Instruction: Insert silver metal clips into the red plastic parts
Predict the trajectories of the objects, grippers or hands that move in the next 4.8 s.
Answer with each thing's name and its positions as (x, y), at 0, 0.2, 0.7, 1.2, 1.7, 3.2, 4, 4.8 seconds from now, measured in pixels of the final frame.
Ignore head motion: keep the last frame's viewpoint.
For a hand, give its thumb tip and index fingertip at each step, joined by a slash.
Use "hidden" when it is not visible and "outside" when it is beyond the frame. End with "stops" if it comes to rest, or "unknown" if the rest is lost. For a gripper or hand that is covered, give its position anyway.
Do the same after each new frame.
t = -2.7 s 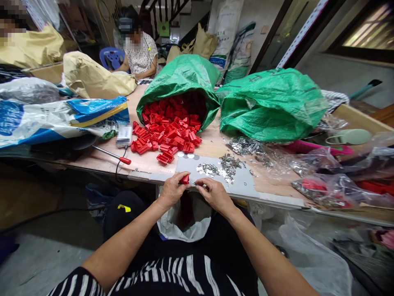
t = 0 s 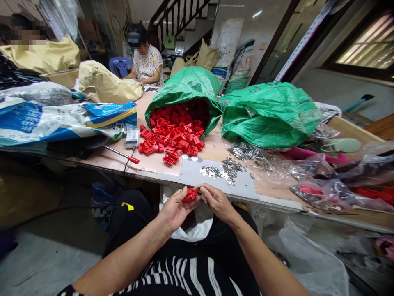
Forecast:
red plastic part: (190, 195) (193, 207) hidden hidden hidden hidden hidden hidden
red plastic part: (169, 161) (169, 161) (167, 159) (175, 197) (191, 200) (195, 202) (196, 193) (198, 195)
small yellow-handled screwdriver: (199, 191) hidden hidden hidden hidden hidden (224, 190) (224, 192)
left hand: (186, 188)/(190, 191) (192, 197)/(190, 195) (189, 199)/(189, 197) (174, 185)/(183, 193) (187, 194)/(191, 191) (195, 202)/(191, 196) (200, 198)/(197, 186) (201, 201)/(200, 189)
right hand: (201, 187)/(195, 191) (196, 181)/(191, 181) (169, 173)/(166, 168) (179, 196)/(179, 198) (232, 181)/(231, 181) (227, 185)/(229, 186) (216, 191)/(214, 190) (213, 192)/(210, 192)

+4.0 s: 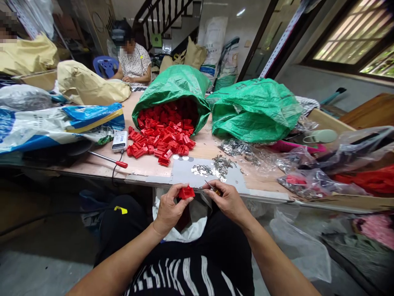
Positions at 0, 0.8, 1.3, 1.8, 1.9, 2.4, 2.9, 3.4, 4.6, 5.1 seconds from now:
red plastic part: (187, 193) (188, 196) (190, 207) (193, 209) (193, 207) (182, 194) (183, 193) (184, 195) (186, 192) (180, 181)
small yellow-handled screwdriver: (214, 188) (214, 190) (204, 199) (206, 201) (206, 201) hidden hidden hidden (200, 194) (195, 187)
left hand: (191, 198)/(187, 187) (192, 202)/(190, 189) (194, 210)/(196, 199) (195, 217)/(195, 203) (194, 214)/(193, 201) (186, 200)/(182, 191) (187, 199)/(182, 190) (188, 199)/(183, 190) (186, 190)/(187, 180) (185, 188)/(184, 175)
right hand: (206, 189)/(205, 188) (203, 191)/(201, 191) (195, 204)/(200, 202) (200, 209)/(200, 205) (200, 206)/(199, 203) (210, 177)/(210, 177) (211, 176)/(211, 177) (208, 175)/(208, 176) (193, 200)/(192, 198) (197, 189)/(191, 184)

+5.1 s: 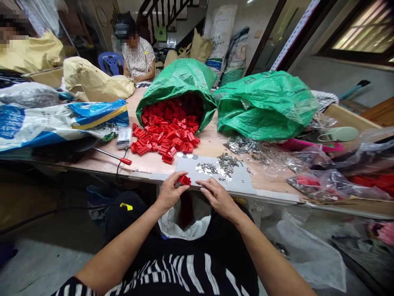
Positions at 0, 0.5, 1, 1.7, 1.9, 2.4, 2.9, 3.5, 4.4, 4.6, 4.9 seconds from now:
red plastic part: (184, 180) (185, 178) (185, 178) (184, 181) (181, 184) (186, 191) (187, 215) hidden hidden hidden hidden
red plastic part: (167, 160) (167, 160) (167, 160) (167, 160) (167, 160) (167, 160) (167, 160) (167, 160) (177, 189) (182, 196) (188, 206)
small yellow-handled screwdriver: (199, 186) (196, 183) (195, 183) (193, 184) (198, 187) hidden hidden hidden (187, 189) (193, 197) (205, 194)
left hand: (189, 187)/(188, 173) (190, 184)/(191, 172) (190, 184)/(192, 173) (189, 187)/(190, 179) (188, 186)/(185, 180) (183, 184)/(187, 186) (193, 210)/(191, 204) (189, 206)/(188, 202) (170, 186)/(182, 192) (176, 191)/(189, 196) (185, 200)/(188, 197)
right hand: (202, 188)/(196, 182) (196, 185)/(192, 183) (196, 185)/(192, 184) (195, 185)/(192, 183) (197, 191)/(193, 185) (196, 197)/(190, 188) (202, 189)/(198, 188) (202, 174)/(202, 172) (185, 193)/(178, 189) (194, 201)/(186, 197) (203, 198)/(197, 191)

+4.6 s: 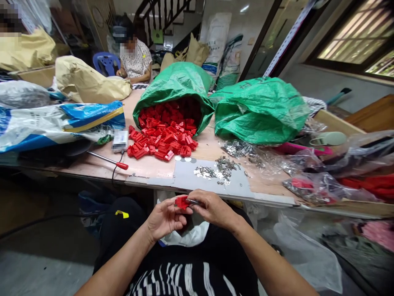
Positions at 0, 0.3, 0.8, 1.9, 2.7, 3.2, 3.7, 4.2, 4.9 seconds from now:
red plastic part: (182, 201) (187, 212) (187, 206) (188, 199) (187, 198) (189, 198) (189, 201) (192, 210) (193, 208)
small yellow-handled screwdriver: (193, 202) (204, 199) (222, 180) (202, 196) (205, 197) (205, 195) (207, 196) (206, 200) (206, 205)
left hand: (175, 197)/(188, 201) (184, 205)/(186, 202) (190, 209)/(184, 196) (192, 204)/(190, 190) (192, 203)/(190, 190) (192, 204)/(191, 192) (193, 207)/(192, 194) (197, 213)/(199, 203) (195, 215)/(190, 202)
right hand: (194, 206)/(185, 203) (202, 203)/(196, 196) (219, 182)/(221, 183) (198, 197)/(196, 196) (197, 198)/(198, 198) (198, 194)/(200, 198) (197, 197)/(202, 200) (196, 204)/(201, 203) (203, 210)/(205, 207)

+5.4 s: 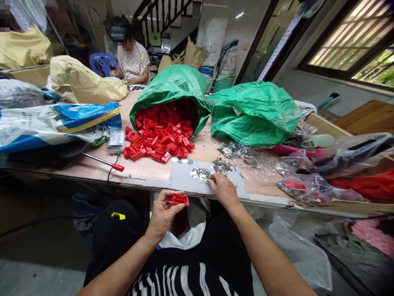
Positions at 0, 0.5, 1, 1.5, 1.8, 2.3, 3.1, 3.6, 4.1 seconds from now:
red plastic part: (179, 199) (178, 195) (183, 196) (184, 198) (179, 189) (178, 182) (179, 183) (177, 189) (181, 198)
small yellow-handled screwdriver: (208, 191) (212, 180) (200, 196) (202, 194) (200, 192) (192, 187) (193, 190) (193, 192) hidden
left hand: (183, 204)/(178, 195) (181, 200)/(177, 188) (184, 200)/(184, 184) (183, 198)/(184, 184) (185, 196)/(181, 184) (183, 188)/(184, 176) (183, 189)/(184, 179) (184, 192)/(181, 184) (177, 189)/(182, 192)
right hand: (209, 180)/(210, 181) (208, 181)/(208, 180) (189, 200)/(193, 196) (195, 196)/(197, 198) (198, 193)/(193, 192) (190, 190)/(187, 189) (188, 187)/(185, 188) (194, 194)/(190, 191) (191, 204)/(182, 192)

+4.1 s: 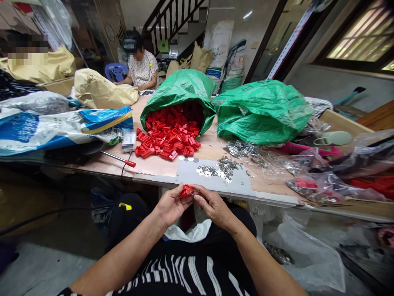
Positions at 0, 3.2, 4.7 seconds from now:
left hand: (183, 184)/(188, 186) (220, 246)/(237, 264) (173, 205)/(175, 205)
right hand: (195, 197)/(188, 186) (256, 219)/(253, 216) (177, 164)/(179, 161)

